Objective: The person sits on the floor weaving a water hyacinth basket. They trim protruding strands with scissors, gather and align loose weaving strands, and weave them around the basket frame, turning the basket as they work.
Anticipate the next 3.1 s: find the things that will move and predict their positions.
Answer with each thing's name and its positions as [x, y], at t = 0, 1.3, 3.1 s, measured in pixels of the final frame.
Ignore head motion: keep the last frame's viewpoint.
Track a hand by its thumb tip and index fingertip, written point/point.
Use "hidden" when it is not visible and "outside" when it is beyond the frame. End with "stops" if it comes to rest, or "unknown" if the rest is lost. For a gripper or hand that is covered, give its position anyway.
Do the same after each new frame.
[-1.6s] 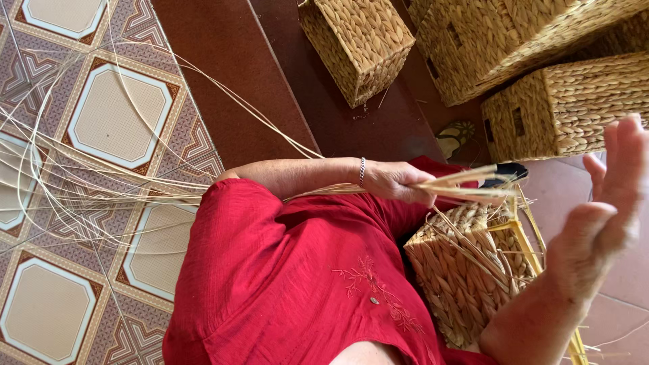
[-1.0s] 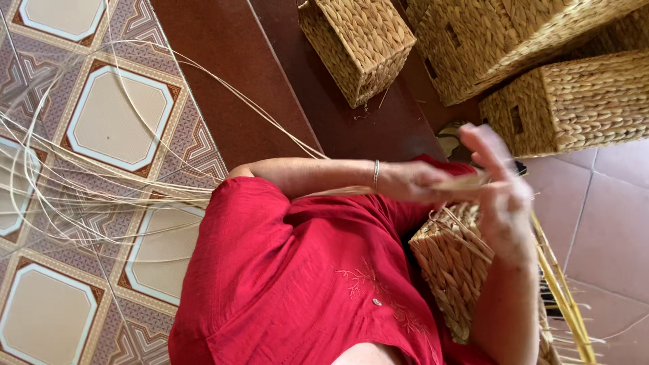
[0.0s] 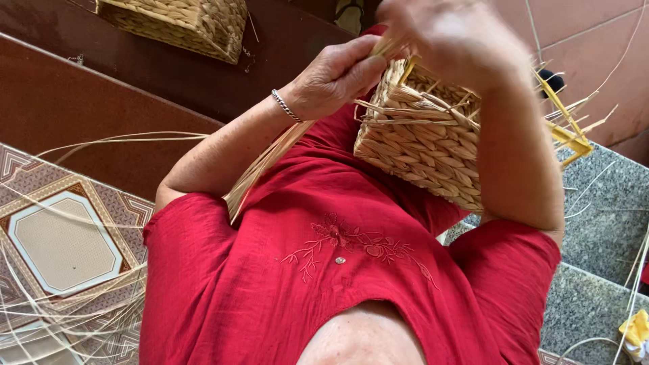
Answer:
bundle of long pale weaving strands: [289, 137] [273, 111] [285, 142]
left hand: [381, 66]/[396, 61] outside [378, 48]/[397, 49]
right hand: [413, 38]/[398, 27] outside [419, 19]/[426, 15]

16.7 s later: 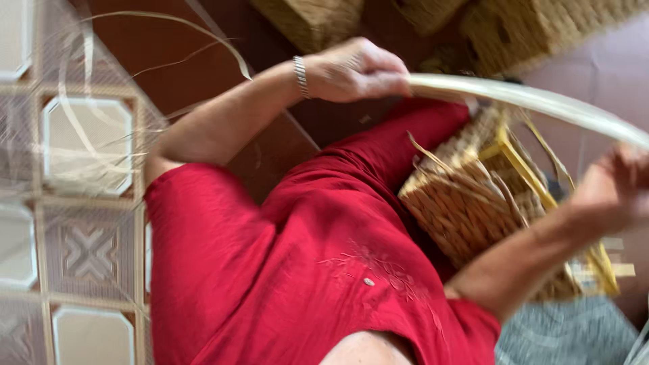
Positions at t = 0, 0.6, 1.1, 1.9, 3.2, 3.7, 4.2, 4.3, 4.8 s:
bundle of long pale weaving strands: [426, 84] [442, 94] [368, 59] [399, 70] [356, 61] [358, 56] [356, 56] [357, 52] [354, 78]
left hand: [400, 86]/[402, 89] [425, 104]/[432, 89] [322, 46]/[325, 47] [395, 137]/[399, 127] [414, 206]/[415, 204] [375, 114]/[374, 117] [314, 27]/[312, 31] [300, 23]/[296, 27] [322, 39]/[318, 16]
right hand: outside [594, 109]/[587, 98] [628, 138]/[632, 122] [607, 127]/[608, 109] [598, 109]/[594, 101] [601, 107]/[596, 100] [619, 112]/[617, 103] [621, 110]/[617, 102] [606, 115]/[588, 114]

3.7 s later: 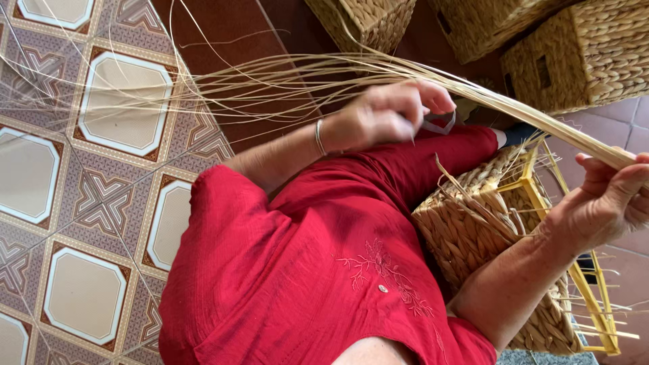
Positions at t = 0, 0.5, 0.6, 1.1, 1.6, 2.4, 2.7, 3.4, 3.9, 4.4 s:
bundle of long pale weaving strands: [396, 71] [393, 70] [395, 67] [386, 91] [431, 136] [392, 146] [393, 147] [399, 147] [398, 149] [429, 155]
left hand: [402, 129]/[400, 132] [359, 33]/[356, 37] [345, 26]/[341, 30] [363, 46]/[365, 23] [431, 160]/[453, 142] [421, 139]/[422, 149] [424, 139]/[430, 143] [430, 131]/[436, 134] [429, 132]/[435, 135] [428, 154]/[427, 165]
right hand: [637, 171]/[633, 162] outside outside [642, 179]/[623, 174] [633, 179]/[612, 177] [600, 179]/[583, 185] [596, 180]/[581, 187] [598, 182]/[584, 187] [600, 184]/[587, 187] [606, 178]/[591, 178]

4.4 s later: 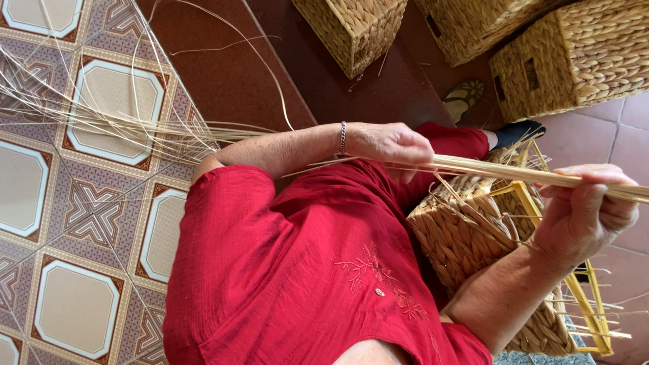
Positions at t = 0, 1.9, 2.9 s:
bundle of long pale weaving strands: [426, 162] [454, 172] [419, 144]
left hand: [424, 162]/[424, 172] [427, 164]/[439, 162] [420, 164]/[429, 157]
right hand: [594, 185]/[581, 185] [615, 249]/[601, 235] outside

